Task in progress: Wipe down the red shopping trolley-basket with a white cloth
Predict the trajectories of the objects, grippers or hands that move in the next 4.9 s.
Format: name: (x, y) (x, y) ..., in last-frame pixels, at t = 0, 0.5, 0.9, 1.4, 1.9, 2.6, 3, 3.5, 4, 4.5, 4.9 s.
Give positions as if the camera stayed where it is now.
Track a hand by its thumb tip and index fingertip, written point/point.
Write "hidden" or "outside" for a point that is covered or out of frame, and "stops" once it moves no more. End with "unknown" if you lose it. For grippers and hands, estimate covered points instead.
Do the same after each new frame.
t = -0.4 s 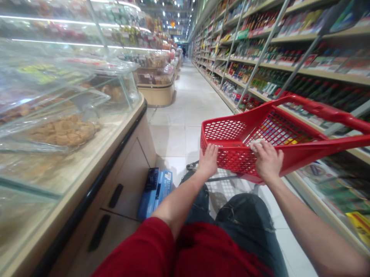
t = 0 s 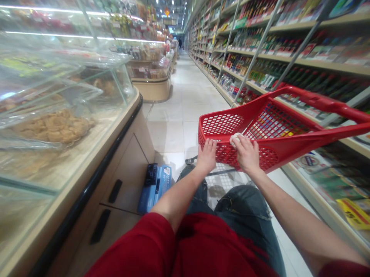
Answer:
red shopping trolley: (263, 135) (266, 136) (265, 135) (263, 134) (261, 135) (258, 135) (253, 131) (249, 128) stops
white cloth: (235, 140) (224, 141) (241, 144) (245, 147) (238, 148) (255, 144) (248, 149) (248, 150) (253, 155) (235, 150) (220, 142)
left hand: (213, 156)/(215, 141) (214, 156)/(217, 143) (215, 160)/(218, 146) (223, 163)/(225, 150) (219, 161)/(223, 149) (235, 161)/(227, 157) (233, 164)/(240, 152) (229, 162)/(234, 149) (250, 161)/(256, 157) (230, 152)/(237, 148) (216, 146)/(223, 142)
right hand: (238, 148)/(233, 139) (223, 150)/(219, 142) (245, 147)/(241, 139) (250, 149)/(243, 140) (241, 152)/(236, 145) (258, 148)/(251, 141) (249, 157)/(243, 148) (246, 158)/(244, 147) (253, 162)/(264, 145) (248, 171)/(249, 153) (248, 173)/(247, 155)

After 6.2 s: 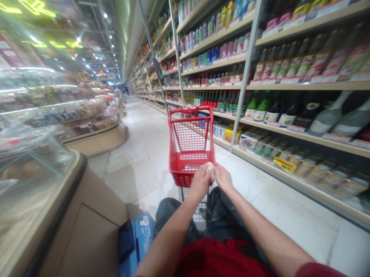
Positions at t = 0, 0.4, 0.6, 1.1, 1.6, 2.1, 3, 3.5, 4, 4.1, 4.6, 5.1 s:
white cloth: (210, 169) (186, 169) (203, 170) (184, 167) (177, 167) (191, 166) (193, 165) (192, 166) (188, 167) (194, 168) (190, 165) (205, 163)
left hand: (207, 177)/(212, 170) (182, 176)/(188, 169) (198, 178)/(203, 171) (180, 174)/(185, 166) (175, 172)/(180, 165) (188, 171)/(193, 164) (195, 180)/(191, 163) (191, 169)/(192, 166) (194, 171)/(194, 169) (195, 171)/(197, 168) (180, 178)/(183, 166) (183, 178)/(183, 165)
right hand: (217, 167)/(211, 163) (214, 169)/(211, 163) (208, 170)/(206, 165) (208, 172)/(207, 163) (210, 171)/(210, 162) (208, 168)/(207, 161) (192, 175)/(191, 164) (194, 173)/(191, 164) (190, 183)/(188, 167) (199, 176)/(193, 164) (194, 172)/(187, 168) (209, 169)/(205, 161)

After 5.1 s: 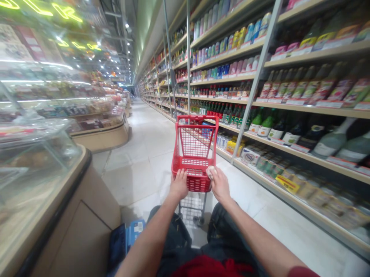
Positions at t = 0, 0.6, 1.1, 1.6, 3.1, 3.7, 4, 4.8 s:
white cloth: (210, 172) (199, 172) (201, 170) (196, 181) (207, 171) (195, 171) (211, 171) (210, 168)
left hand: (186, 185)/(187, 171) (188, 184)/(189, 169) (204, 173)/(203, 173) (199, 184)/(198, 183) (205, 182)/(210, 174) (184, 182)/(185, 170) (181, 178)/(181, 168) (184, 181)/(186, 170)
right hand: (213, 179)/(209, 170) (206, 178)/(198, 171) (205, 176)/(202, 166) (202, 193)/(193, 179) (211, 178)/(205, 166) (200, 180)/(193, 171) (214, 180)/(207, 168) (213, 176)/(207, 165)

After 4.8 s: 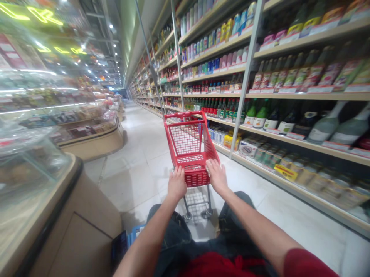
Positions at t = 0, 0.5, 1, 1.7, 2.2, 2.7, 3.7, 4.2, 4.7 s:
white cloth: (208, 165) (186, 168) (186, 168) (206, 165) (187, 174) (197, 171) (212, 170) (217, 171) (201, 172)
left hand: (183, 181)/(183, 169) (178, 179)/(180, 164) (179, 179)/(180, 166) (182, 181)/(184, 170) (176, 186)/(178, 172) (185, 192)/(188, 177) (201, 191)/(206, 177) (206, 191)/(210, 179) (189, 192)/(193, 177)
right hand: (212, 172)/(205, 162) (189, 176)/(183, 168) (190, 176)/(184, 169) (210, 172)/(203, 163) (190, 187)/(182, 182) (201, 184)/(193, 177) (218, 181)/(210, 171) (222, 181)/(215, 170) (207, 183)/(198, 174)

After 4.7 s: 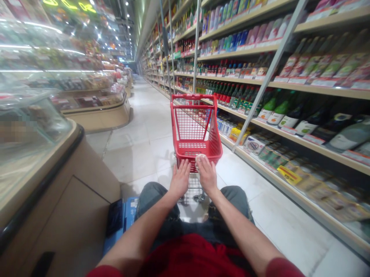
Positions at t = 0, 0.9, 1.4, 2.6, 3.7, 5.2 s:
red shopping trolley: (195, 136) (195, 137) (195, 137) (191, 140) (185, 143) (181, 142)
white cloth: (199, 160) (194, 163) (205, 162) (208, 156) (206, 162) (202, 164)
left hand: (184, 177)/(190, 164) (178, 177)/(183, 163) (192, 178)/(198, 165) (176, 168)/(181, 157) (192, 173)/(195, 162) (193, 157)/(190, 156)
right hand: (203, 171)/(196, 161) (198, 175)/(190, 165) (210, 175)/(203, 163) (212, 164)/(207, 153) (209, 170)/(207, 155) (208, 174)/(199, 161)

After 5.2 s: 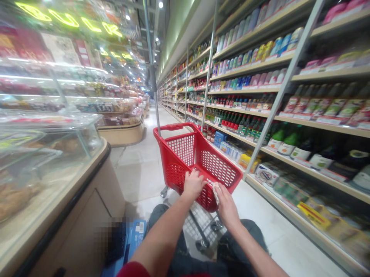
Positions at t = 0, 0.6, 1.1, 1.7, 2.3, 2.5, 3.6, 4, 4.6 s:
white cloth: (216, 190) (224, 180) (217, 175) (219, 174) (200, 171) (190, 166) (189, 162) (191, 163) (216, 173)
left hand: (207, 182)/(203, 180) (206, 185)/(206, 172) (192, 179)/(194, 166) (182, 175)/(183, 162) (173, 173)/(175, 160) (165, 169)/(167, 156) (169, 169)/(174, 157) (179, 172)/(182, 161) (192, 178)/(195, 167)
right hand: (222, 201)/(213, 186) (229, 190)/(223, 177) (224, 181)/(218, 171) (221, 179)/(216, 169) (203, 174)/(199, 164) (194, 172)/(190, 162) (189, 168)/(186, 159) (191, 168)/(189, 160) (220, 178)/(215, 168)

